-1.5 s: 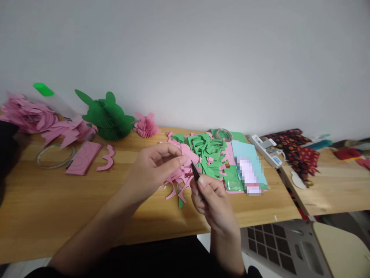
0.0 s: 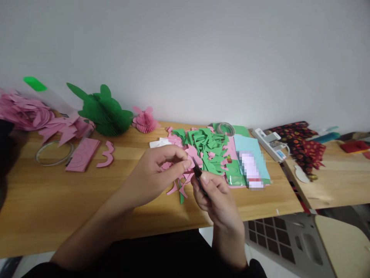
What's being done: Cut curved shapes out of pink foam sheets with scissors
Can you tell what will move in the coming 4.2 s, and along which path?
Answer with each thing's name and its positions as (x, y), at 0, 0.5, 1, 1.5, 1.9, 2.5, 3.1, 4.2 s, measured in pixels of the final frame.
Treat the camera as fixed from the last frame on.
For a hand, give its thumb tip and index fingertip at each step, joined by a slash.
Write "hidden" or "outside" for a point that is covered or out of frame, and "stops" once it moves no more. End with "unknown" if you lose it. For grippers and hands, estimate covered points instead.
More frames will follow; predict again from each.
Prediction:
black scissors: (198, 172) (197, 173) (196, 173) (194, 174) (196, 173) (197, 175) (194, 174) (260, 188)
small pink foam piece: (190, 159) (190, 161) (188, 165) (186, 169) (186, 172) (187, 170) (187, 171) (167, 171)
left hand: (190, 161)/(186, 172) (191, 164)/(186, 175) (190, 167)/(186, 178) (187, 168)/(181, 183) (187, 172)/(181, 181) (190, 169)/(183, 176) (188, 172)/(183, 176) (173, 167)/(168, 165)
right hand: (202, 173)/(199, 193) (201, 175)/(200, 195) (200, 176)/(198, 196) (199, 178)/(198, 199) (201, 178)/(200, 197) (203, 177)/(196, 197) (199, 175)/(199, 197) (261, 190)/(255, 188)

